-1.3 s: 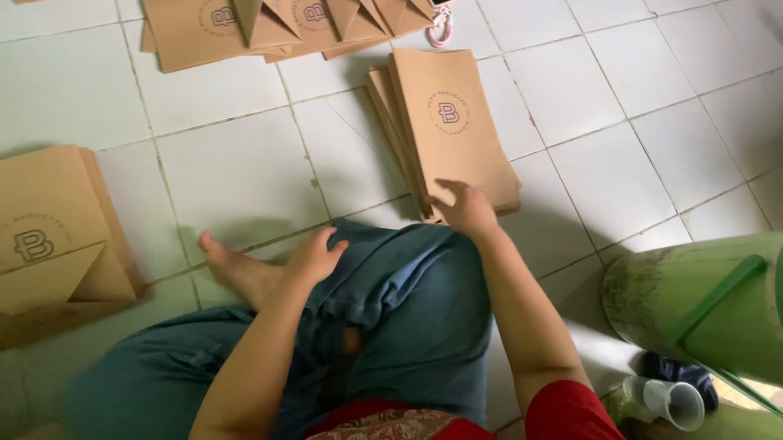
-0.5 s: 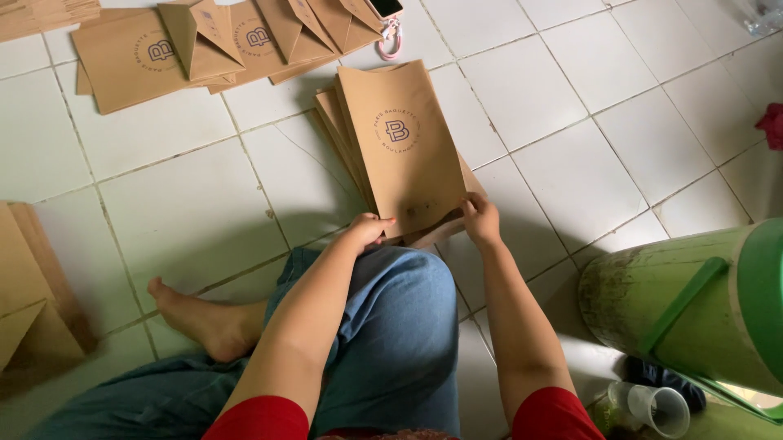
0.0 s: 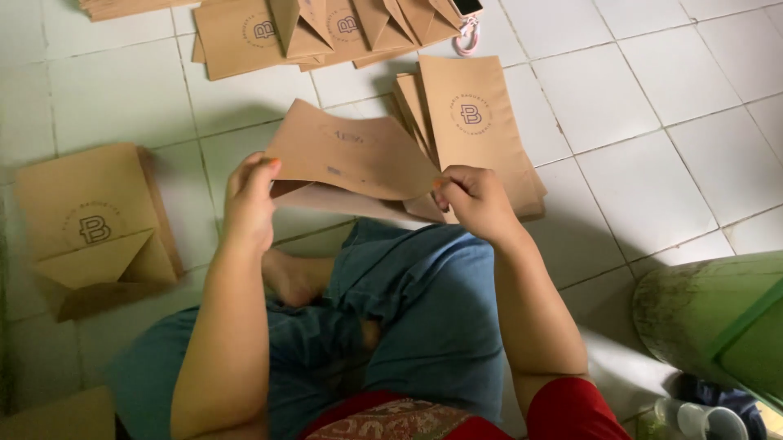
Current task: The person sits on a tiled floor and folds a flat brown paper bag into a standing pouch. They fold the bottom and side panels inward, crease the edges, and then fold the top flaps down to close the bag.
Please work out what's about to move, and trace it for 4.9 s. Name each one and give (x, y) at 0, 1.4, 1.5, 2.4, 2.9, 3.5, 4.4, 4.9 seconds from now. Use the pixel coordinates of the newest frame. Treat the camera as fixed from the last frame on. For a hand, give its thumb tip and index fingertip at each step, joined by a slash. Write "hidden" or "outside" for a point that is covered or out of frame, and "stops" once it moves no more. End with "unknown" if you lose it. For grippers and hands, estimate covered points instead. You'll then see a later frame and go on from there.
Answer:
brown paper bag with logo: (352, 161) (300, 141) (310, 144) (368, 177) (329, 172) (322, 150) (325, 127) (334, 129)
left hand: (278, 162)/(282, 161) (368, 266)/(341, 164) (369, 250)/(343, 187) (312, 251)/(301, 256) (277, 232)/(266, 237) (273, 193)/(275, 166) (337, 210)/(333, 172) (344, 213)/(339, 193)
right hand: (444, 187)/(435, 205) (363, 193)/(372, 191) (370, 196)/(385, 195) (397, 279)/(390, 262) (376, 240)/(363, 218) (383, 183)/(340, 142) (353, 198)/(358, 182) (355, 210)/(363, 184)

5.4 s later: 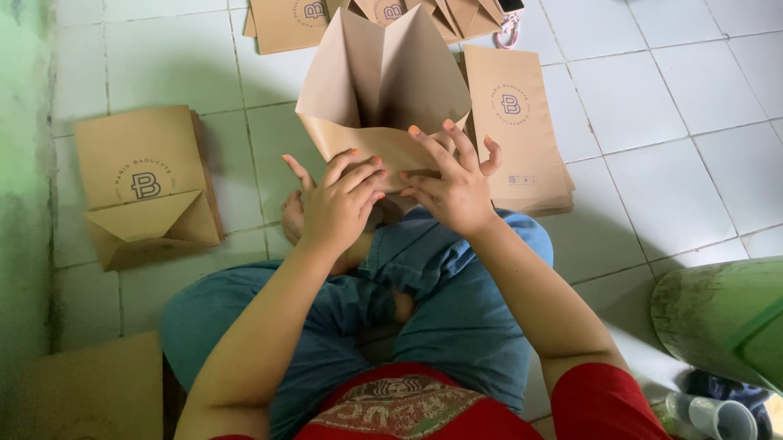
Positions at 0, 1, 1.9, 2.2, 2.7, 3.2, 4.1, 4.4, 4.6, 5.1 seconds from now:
brown paper bag with logo: (383, 108) (382, 111) (392, 114) (379, 115) (364, 119) (349, 113) (348, 147) (352, 135) (351, 136) (327, 133)
left hand: (379, 186)/(381, 176) (370, 189)/(364, 178) (369, 190)/(368, 194) (361, 193)/(358, 194) (356, 194)/(355, 195) (363, 193)/(363, 199) (389, 101)/(382, 78) (370, 98)/(368, 108) (388, 94)/(365, 111) (357, 86)/(356, 84)
right hand: (396, 196)/(410, 172) (380, 189)/(397, 179) (368, 192)/(383, 184) (396, 189)/(399, 186) (412, 191)/(417, 181) (420, 158)/(430, 148) (413, 115)/(404, 114) (403, 115)/(401, 115) (389, 110)/(391, 99) (387, 106)/(386, 101)

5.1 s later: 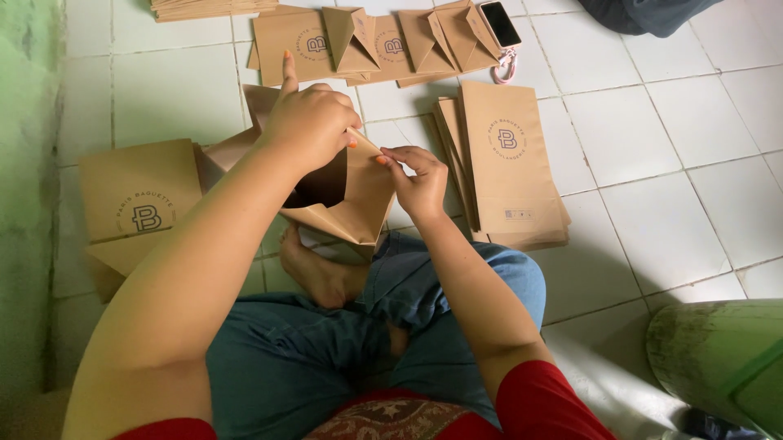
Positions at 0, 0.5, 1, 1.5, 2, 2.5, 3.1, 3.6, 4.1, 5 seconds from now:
brown paper bag with logo: (324, 181) (324, 177) (327, 177) (325, 178) (316, 166) (321, 169) (323, 165) (315, 170) stops
left hand: (354, 137)/(353, 134) (357, 126)/(356, 138) (344, 114)/(351, 137) (351, 110)/(354, 129) (260, 249)/(201, 238) (387, 246)/(321, 218) (370, 258)/(310, 224) (320, 230)/(320, 204) (326, 220)/(322, 222) (334, 208)/(341, 193)
right hand: (383, 156)/(382, 152) (364, 137)/(367, 127) (396, 158)/(394, 163) (397, 166)/(395, 172) (403, 185)/(405, 164) (401, 191)/(400, 187) (369, 215)/(371, 196) (340, 241)/(341, 227) (334, 237)/(338, 218) (355, 249)/(356, 239)

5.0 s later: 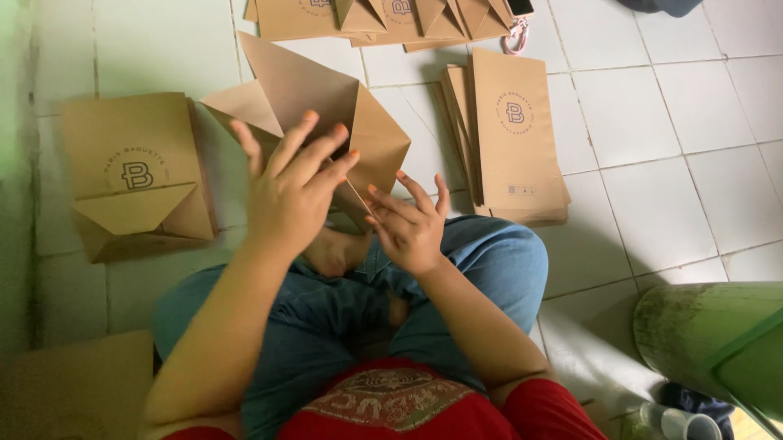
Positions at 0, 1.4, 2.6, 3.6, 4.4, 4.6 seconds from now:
brown paper bag with logo: (328, 128) (353, 114) (370, 122) (384, 104) (367, 138) (371, 128)
left hand: (350, 168)/(357, 152) (354, 219)/(334, 188) (342, 195)/(333, 177) (363, 185)/(360, 166) (283, 157)/(280, 155) (268, 130)/(248, 108)
right hand: (366, 214)/(367, 204) (373, 202)/(379, 196) (416, 180)/(409, 178) (383, 210)/(380, 194) (438, 153)/(432, 151) (418, 156)/(429, 163)

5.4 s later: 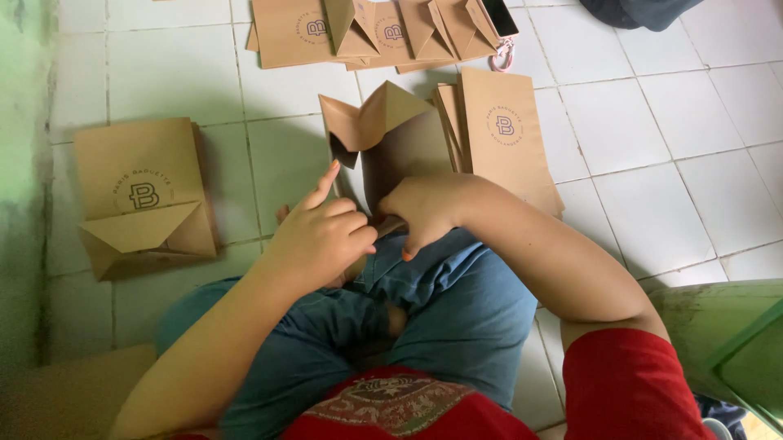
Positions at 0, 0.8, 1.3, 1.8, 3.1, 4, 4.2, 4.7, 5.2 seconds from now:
brown paper bag with logo: (385, 159) (376, 173) (379, 152) (388, 182) (357, 150) (358, 145) (356, 147) stops
left hand: (383, 247)/(363, 235) (318, 197)/(306, 190) (334, 179)/(330, 169) (341, 244)/(328, 230) (302, 173)/(298, 174) (303, 171)/(284, 183) (301, 170)/(296, 185) (349, 204)/(347, 185) (355, 197)/(353, 190)
right hand: (403, 257)/(393, 228) (428, 206)/(416, 197) (412, 200)/(395, 168) (424, 247)/(380, 230) (372, 231)/(433, 165) (381, 208)/(380, 164) (378, 202)/(369, 152) (372, 199)/(370, 170) (373, 208)/(374, 188)

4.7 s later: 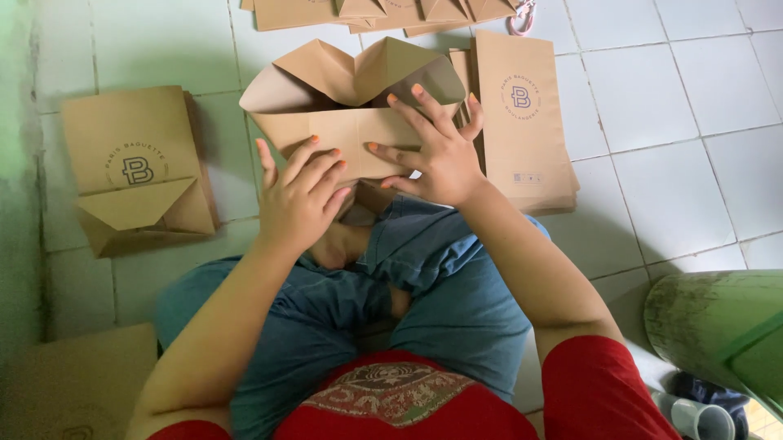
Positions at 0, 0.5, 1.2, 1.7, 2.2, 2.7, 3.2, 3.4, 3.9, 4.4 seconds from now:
left hand: (349, 185)/(346, 165) (356, 178)/(353, 170) (343, 185)/(341, 180) (335, 180)/(327, 183) (334, 186)/(331, 188) (335, 189)/(333, 192) (330, 188)/(332, 188) (330, 186)/(334, 186) (338, 187)/(340, 188) (394, 193)/(389, 205)
right hand: (374, 181)/(371, 149) (375, 190)/(376, 168) (373, 183)/(372, 174) (363, 189)/(366, 174) (350, 185)/(356, 185) (352, 188)/(358, 185) (378, 178)/(379, 178) (393, 173)/(399, 163) (419, 148)/(427, 124) (415, 117)/(417, 116)

